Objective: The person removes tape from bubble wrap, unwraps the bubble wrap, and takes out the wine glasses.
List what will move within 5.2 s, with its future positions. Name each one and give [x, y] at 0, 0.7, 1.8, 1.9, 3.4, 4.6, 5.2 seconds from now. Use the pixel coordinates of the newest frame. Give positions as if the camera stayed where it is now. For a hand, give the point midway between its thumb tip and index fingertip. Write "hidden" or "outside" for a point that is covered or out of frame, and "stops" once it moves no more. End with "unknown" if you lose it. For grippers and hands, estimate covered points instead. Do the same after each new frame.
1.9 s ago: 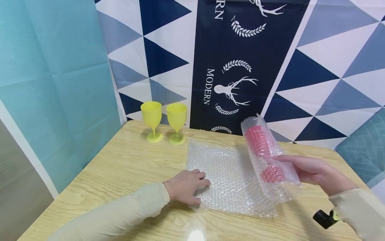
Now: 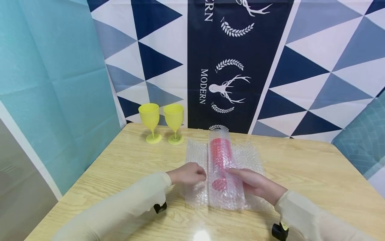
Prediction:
left hand: [213, 177] [226, 166] [225, 170] stops
right hand: [230, 171] [231, 171] [235, 167] [238, 163] [221, 143] [225, 139] [224, 137]

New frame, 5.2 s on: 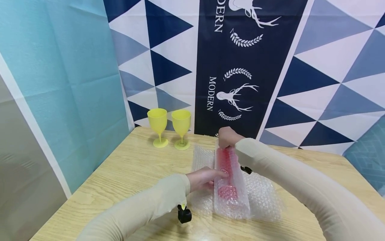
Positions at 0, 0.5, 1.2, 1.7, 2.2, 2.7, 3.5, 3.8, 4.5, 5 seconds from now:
clear bubble wrap sheet: [230, 179] [230, 178] [231, 178] [232, 177] [234, 177] [239, 178] stops
right hand: [231, 143] [235, 141] [237, 147] [235, 148] [241, 147] [252, 148] [263, 168] [258, 179] [247, 197] [252, 200]

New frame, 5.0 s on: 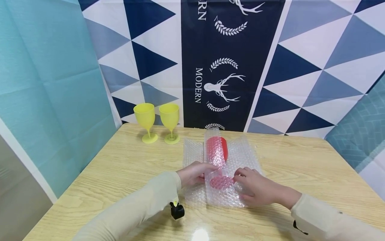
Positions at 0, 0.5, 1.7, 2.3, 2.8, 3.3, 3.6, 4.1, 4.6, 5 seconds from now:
clear bubble wrap sheet: [228, 170] [229, 170] [226, 169] [223, 170] [223, 169] [220, 170] stops
left hand: [225, 170] [225, 170] [219, 153] [222, 169] [218, 177] [210, 179] [205, 177] [198, 177] [194, 181] [192, 182]
right hand: [242, 189] [250, 190] stops

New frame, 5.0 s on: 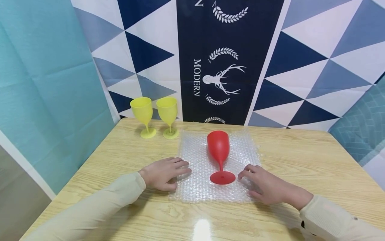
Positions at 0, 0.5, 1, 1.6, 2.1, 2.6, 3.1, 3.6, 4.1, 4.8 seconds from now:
left hand: [191, 178] [192, 177] [196, 172] [201, 168] [211, 155] [220, 147] [224, 137] [223, 133] [229, 136] [233, 139]

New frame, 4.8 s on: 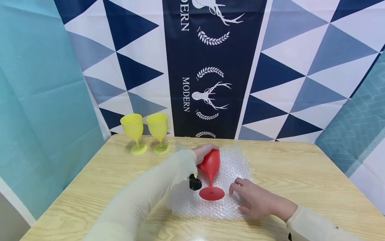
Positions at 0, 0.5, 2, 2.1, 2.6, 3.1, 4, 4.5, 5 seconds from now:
red plastic wine glass: [211, 171] [211, 170] [208, 179] [208, 179] [200, 176] [190, 167] [164, 143] [147, 140] [141, 146]
left hand: [222, 152] [223, 150] [220, 152] [220, 154] [214, 159] [199, 146] [167, 123] [151, 122] [144, 129]

